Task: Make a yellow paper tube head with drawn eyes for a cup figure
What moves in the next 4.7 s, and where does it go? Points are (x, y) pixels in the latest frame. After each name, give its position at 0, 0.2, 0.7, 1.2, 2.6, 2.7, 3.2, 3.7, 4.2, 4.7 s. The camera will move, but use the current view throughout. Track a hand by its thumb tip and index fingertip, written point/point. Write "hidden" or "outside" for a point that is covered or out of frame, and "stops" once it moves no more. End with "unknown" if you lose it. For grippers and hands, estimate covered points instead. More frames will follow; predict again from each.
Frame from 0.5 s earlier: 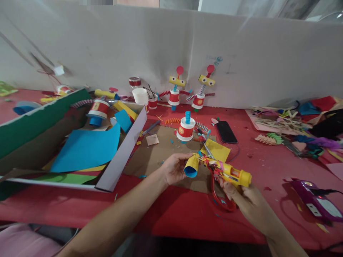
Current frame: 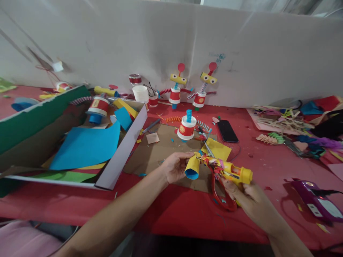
yellow paper tube with blue lining: (193, 166) (194, 166) (193, 166) (194, 166) (207, 156) (207, 156) (206, 156) (202, 149) (197, 152) (198, 153)
yellow hot glue gun: (232, 172) (234, 173) (237, 179) (260, 188) (258, 176) stops
left hand: (194, 155)/(198, 154) (194, 155)/(198, 155) (194, 155)/(198, 154) (193, 154)/(195, 153) (200, 159)/(193, 159) (200, 159)/(192, 159) (200, 160)/(192, 159) (197, 155)/(194, 150) (199, 154)/(195, 152) (192, 148)/(195, 150)
right hand: (224, 179)/(220, 184) (225, 181)/(221, 185) (228, 189)/(223, 188) (249, 195)/(243, 194) (223, 162)/(222, 164) (223, 162)/(222, 164) (221, 162)/(223, 163) (210, 149)/(215, 142) (204, 154)/(206, 147) (208, 153)/(208, 149)

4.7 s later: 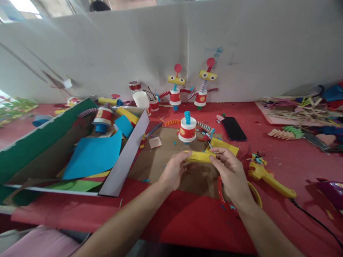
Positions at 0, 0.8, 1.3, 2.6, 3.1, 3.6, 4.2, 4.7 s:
left hand: (192, 152)/(196, 153) (202, 159)/(200, 158) (201, 157)/(199, 159) (192, 150)/(192, 151) (191, 151)/(193, 152) (195, 154)/(195, 156) (198, 155)/(201, 159) (197, 153)/(199, 157)
right hand: (210, 156)/(210, 151) (210, 157)/(209, 151) (207, 156)/(209, 151) (226, 150)/(227, 147) (220, 150)/(220, 151) (206, 156)/(212, 146) (212, 152)/(211, 148) (207, 155)/(209, 150)

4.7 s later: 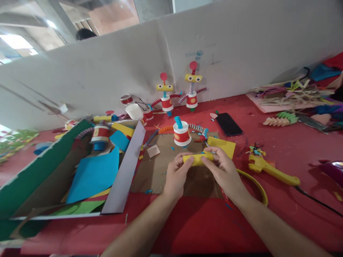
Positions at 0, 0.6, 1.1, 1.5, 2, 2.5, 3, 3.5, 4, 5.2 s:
yellow paper tube with blue lining: (198, 159) (188, 155) (192, 158) (197, 160) (195, 160) (194, 157) (193, 159) (195, 155) (196, 155) (193, 156)
small yellow paper sheet: (224, 146) (224, 146) (224, 146) (224, 146) (224, 146) (224, 146) (224, 146) (224, 146) (224, 146) (204, 152)
left hand: (192, 156)/(196, 160) (180, 151)/(182, 153) (189, 156)/(189, 156) (196, 162)/(196, 158) (187, 154)/(192, 157) (183, 152)/(189, 152) (190, 157)/(192, 155) (183, 151)/(189, 153) (185, 152)/(191, 156) (186, 155)/(189, 155)
right hand: (203, 157)/(205, 151) (217, 150)/(215, 163) (201, 159)/(205, 148) (199, 160)/(201, 153) (207, 157)/(204, 150) (206, 154)/(206, 157) (202, 158)/(202, 165) (216, 151)/(213, 149) (207, 154)/(207, 159) (227, 167)/(219, 158)

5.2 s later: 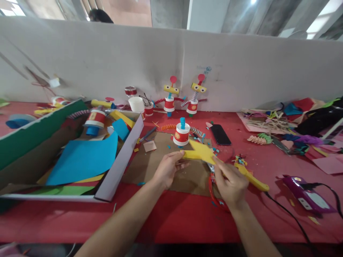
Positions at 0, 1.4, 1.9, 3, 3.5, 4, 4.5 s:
yellow paper tube with blue lining: (191, 155) (199, 160) (197, 158) stops
small yellow paper sheet: (204, 151) (194, 160) (208, 156) (205, 159) (204, 160) stops
left hand: (185, 152)/(188, 154) (186, 158)/(190, 160) (198, 159)/(197, 148) (200, 165)/(199, 151) (199, 166)/(200, 153) (199, 168)/(201, 155) (195, 164)/(195, 150)
right hand: (220, 168)/(214, 159) (199, 168)/(200, 149) (199, 160)/(197, 152) (202, 157)/(199, 150) (202, 156)/(202, 145) (201, 157)/(200, 148) (202, 155)/(203, 154)

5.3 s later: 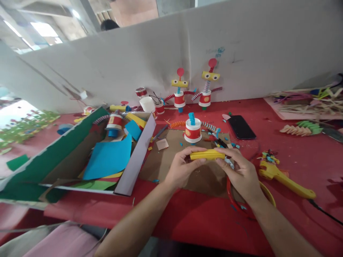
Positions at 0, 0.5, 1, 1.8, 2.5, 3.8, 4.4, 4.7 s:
small yellow paper sheet: (207, 156) (206, 157) (207, 157) (204, 158) (154, 141) (155, 152) stops
left hand: (206, 161)/(205, 151) (204, 158)/(203, 155) (203, 158)/(202, 157) (205, 159)/(205, 151) (156, 146)/(155, 134) (201, 159)/(199, 150) (204, 156)/(206, 161) (208, 161)/(206, 160)
right hand: (218, 159)/(215, 150) (218, 160)/(215, 157) (216, 161)/(215, 157) (216, 164)/(215, 154) (225, 154)/(225, 149) (212, 160)/(212, 152) (210, 161)/(210, 154) (208, 162)/(210, 155)

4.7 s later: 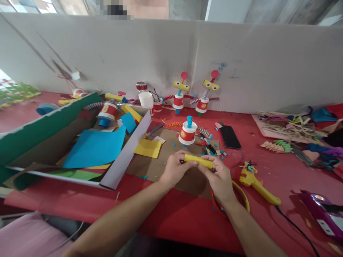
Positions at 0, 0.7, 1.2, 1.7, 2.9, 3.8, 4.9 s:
yellow hot glue gun: (257, 185) (257, 185) (257, 185) (257, 185) (257, 185) (257, 185) (250, 180)
left hand: (199, 163)/(197, 162) (193, 160)/(190, 165) (194, 161)/(191, 163) (188, 156)/(185, 160) (193, 155)/(197, 155) (197, 162)/(194, 154) (196, 166)/(193, 152)
right hand: (199, 164)/(201, 158) (199, 163)/(200, 157) (198, 164)/(198, 157) (199, 163)/(199, 156) (209, 161)/(209, 151) (206, 161)/(203, 165) (257, 192)/(253, 178)

